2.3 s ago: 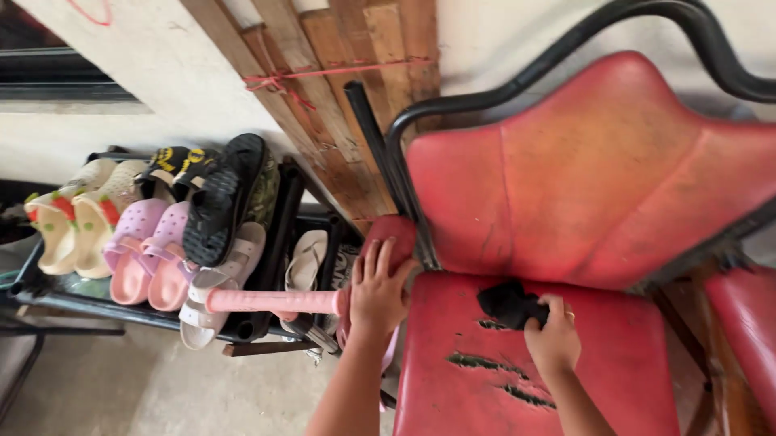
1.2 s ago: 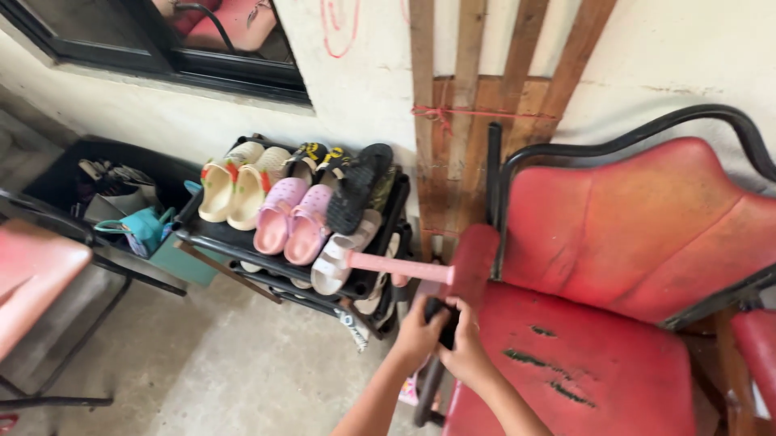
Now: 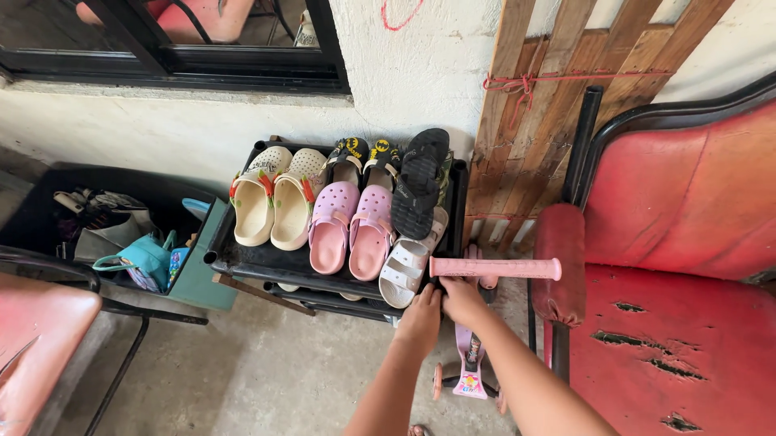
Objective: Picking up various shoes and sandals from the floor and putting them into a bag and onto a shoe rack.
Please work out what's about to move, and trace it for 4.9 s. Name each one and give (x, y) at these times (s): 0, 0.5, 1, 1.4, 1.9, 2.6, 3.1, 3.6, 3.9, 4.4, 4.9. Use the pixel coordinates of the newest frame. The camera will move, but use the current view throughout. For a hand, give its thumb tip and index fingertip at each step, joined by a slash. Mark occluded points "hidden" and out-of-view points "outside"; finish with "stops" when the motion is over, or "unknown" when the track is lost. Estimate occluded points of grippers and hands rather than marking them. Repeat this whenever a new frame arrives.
left hand: (432, 317)/(439, 293) (449, 314)/(446, 301) (587, 312)/(594, 294) outside outside outside outside outside outside outside outside
right hand: (443, 294)/(437, 272) (464, 327)/(453, 307) (699, 383)/(690, 355) outside outside outside outside outside outside outside outside

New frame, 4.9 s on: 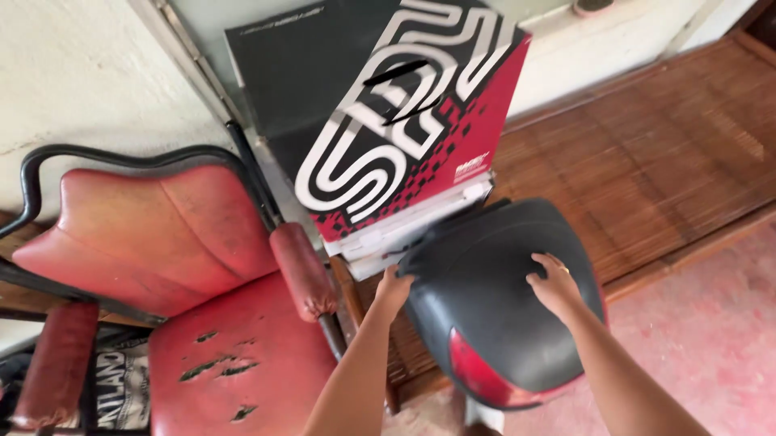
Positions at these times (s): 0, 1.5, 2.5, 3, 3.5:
black motorcycle top case with red reflector: (500, 303) (513, 325) outside outside outside
left hand: (412, 275)/(395, 263) (384, 325)/(396, 329) outside outside outside
right hand: (530, 276)/(534, 254) (554, 237)/(537, 253) (555, 381)/(528, 393) outside outside

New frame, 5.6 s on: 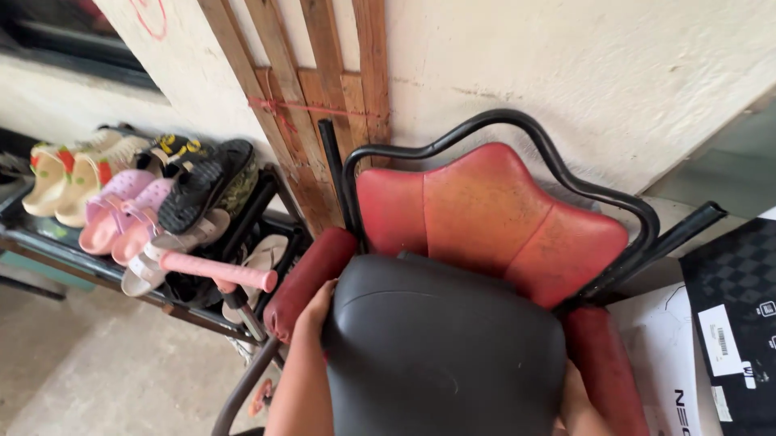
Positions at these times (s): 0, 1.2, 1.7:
black motorcycle top case with red reflector: (443, 357) (465, 394) (465, 394)
left hand: (338, 276)/(350, 280) outside outside

